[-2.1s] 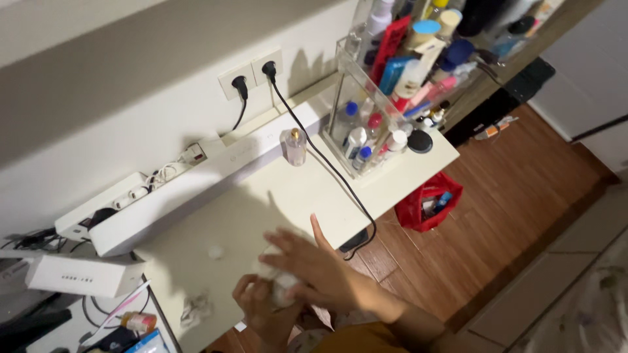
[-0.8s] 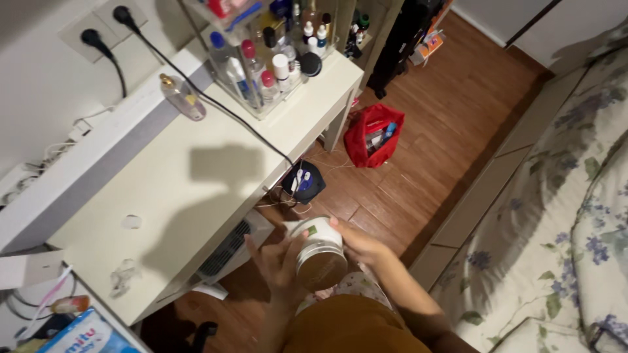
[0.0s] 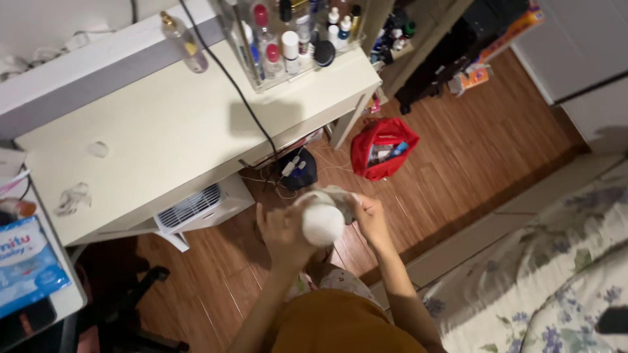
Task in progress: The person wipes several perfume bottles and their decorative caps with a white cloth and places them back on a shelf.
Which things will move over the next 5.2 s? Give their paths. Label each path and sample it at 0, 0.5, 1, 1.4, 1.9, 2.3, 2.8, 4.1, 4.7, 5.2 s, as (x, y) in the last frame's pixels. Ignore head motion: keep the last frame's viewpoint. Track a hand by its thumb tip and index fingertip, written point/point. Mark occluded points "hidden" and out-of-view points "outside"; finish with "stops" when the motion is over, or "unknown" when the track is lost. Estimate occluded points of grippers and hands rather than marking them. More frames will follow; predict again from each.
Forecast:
white jar with round lid: (322, 220) (189, 136) (195, 115) (196, 121) (200, 117) stops
clear lilac perfume bottle with gold sprayer: (185, 43) (185, 43) (185, 43) (185, 43) (187, 44) (202, 122) (254, 97) (267, 92) (246, 90) (252, 100)
white wiping cloth: (339, 199) (297, 160) (239, 119) (182, 17) (179, 26) (182, 50) (279, 42) outside (260, 30) (251, 27)
left hand: (326, 229)/(304, 200) (213, 145)/(180, 132) (211, 131)/(189, 105) (214, 137)/(184, 109) (178, 111)/(133, 78) (192, 157)/(211, 125) (242, 129)/(250, 114) (247, 108)/(259, 84) (252, 108)/(210, 74) (248, 129)/(240, 98)
right hand: (351, 199)/(339, 200) (309, 156)/(297, 156) (244, 111)/(243, 108) (192, 38)/(195, 18) (168, 49)/(173, 15) (176, 96)/(156, 48) (266, 70)/(267, 55) (273, 7)/outside (244, 58)/(252, 32) (265, 21)/(253, 21)

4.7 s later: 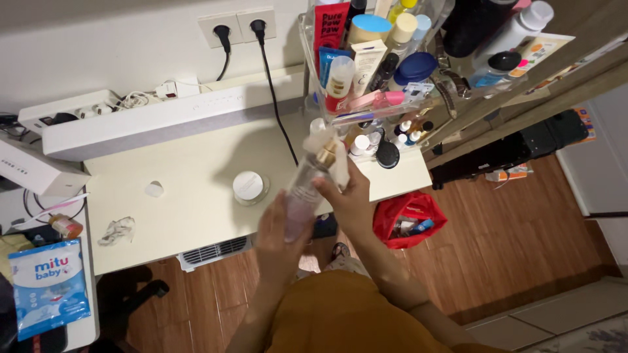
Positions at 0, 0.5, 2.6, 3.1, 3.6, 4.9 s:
white jar with round lid: (249, 186) (249, 186) (249, 186) (249, 186) (249, 186) (241, 210)
left hand: (311, 220)/(281, 190) (306, 246)/(300, 204) (226, 210)/(242, 203) (229, 214)/(242, 207) (230, 209)/(244, 202) (256, 237)/(228, 210)
right hand: (315, 180)/(325, 153) (344, 160)/(330, 148) unknown

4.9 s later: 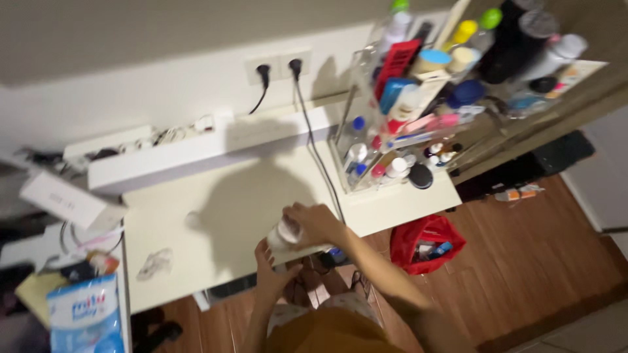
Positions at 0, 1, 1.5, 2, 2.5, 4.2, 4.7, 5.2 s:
white jar with round lid: (285, 237) (475, 275) (595, 297) outside outside hidden hidden hidden
white wiping cloth: hidden (501, 291) (619, 316) outside hidden outside (594, 218) (581, 256)
left hand: (298, 265)/(269, 239) (470, 310)/(445, 255) (588, 338)/(551, 278) (607, 302)/(569, 252) outside (589, 206)/(579, 201) (502, 264)/(507, 260) (512, 288)/(526, 296)
right hand: (291, 248)/(287, 212) (476, 305)/(473, 254) (587, 329)/(584, 278) outside outside outside (577, 213)/(574, 208) (563, 251)/(554, 239)

